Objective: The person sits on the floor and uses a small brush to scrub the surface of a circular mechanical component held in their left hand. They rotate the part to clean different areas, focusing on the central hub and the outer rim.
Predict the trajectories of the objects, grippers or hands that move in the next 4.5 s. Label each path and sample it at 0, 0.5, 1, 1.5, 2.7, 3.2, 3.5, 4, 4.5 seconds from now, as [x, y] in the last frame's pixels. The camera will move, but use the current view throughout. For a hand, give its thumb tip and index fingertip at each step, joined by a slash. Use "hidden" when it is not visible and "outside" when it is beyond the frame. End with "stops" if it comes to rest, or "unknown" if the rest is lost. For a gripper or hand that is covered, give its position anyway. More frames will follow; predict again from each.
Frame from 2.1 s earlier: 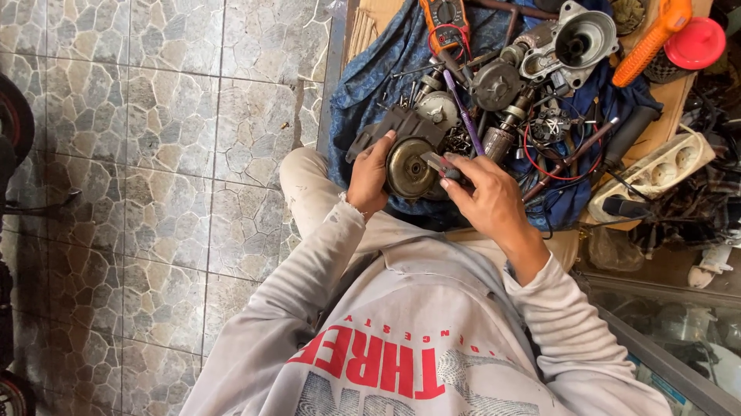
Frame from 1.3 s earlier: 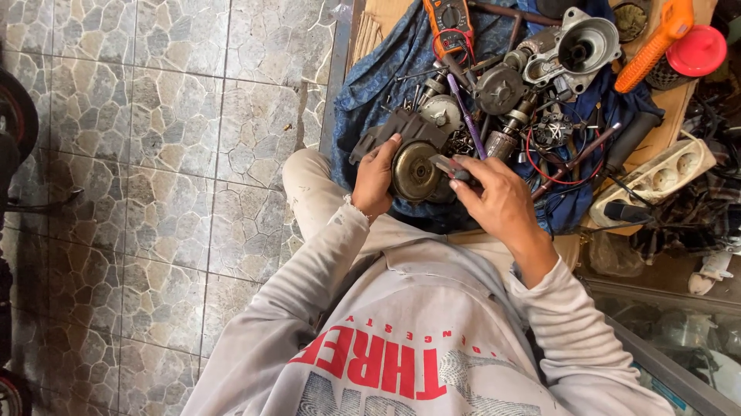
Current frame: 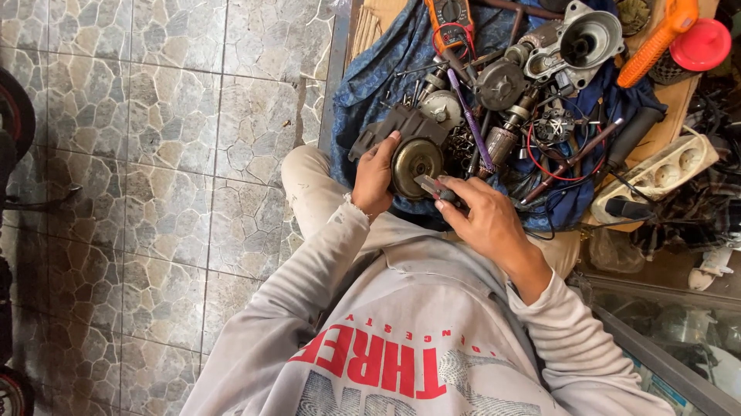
small gray-handled scraping tool: [439, 191] [449, 189] [453, 183] [445, 182] [448, 178] [448, 177] [449, 179] [451, 189] [460, 165]
right hand: [439, 207]/[441, 183] [452, 206]/[452, 181] [453, 202]/[454, 177] [446, 201]/[446, 175] [448, 196]/[449, 172] [449, 196]/[450, 171] [449, 197]/[452, 174] [451, 207]/[451, 181] [459, 184]/[462, 158]

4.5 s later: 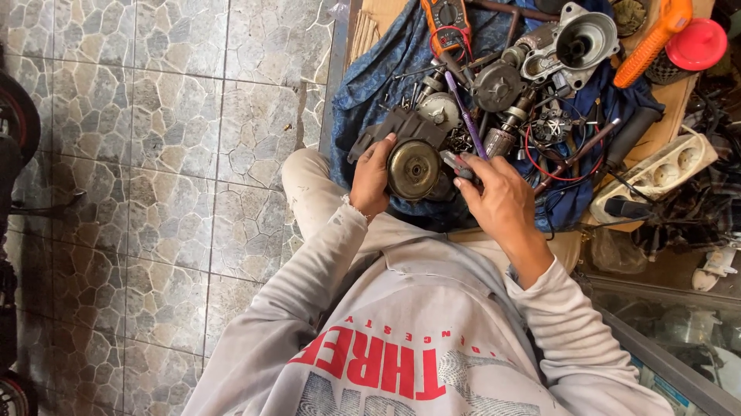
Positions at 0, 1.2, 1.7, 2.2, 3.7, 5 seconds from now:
small gray-handled scraping tool: [459, 166] [451, 208] [454, 197] [458, 197] [455, 195] [451, 203]
right hand: [458, 186]/[461, 159] [452, 218]/[450, 205] [457, 214]/[456, 194] [460, 210]/[461, 192] [457, 212]/[458, 193] [450, 211]/[455, 200]

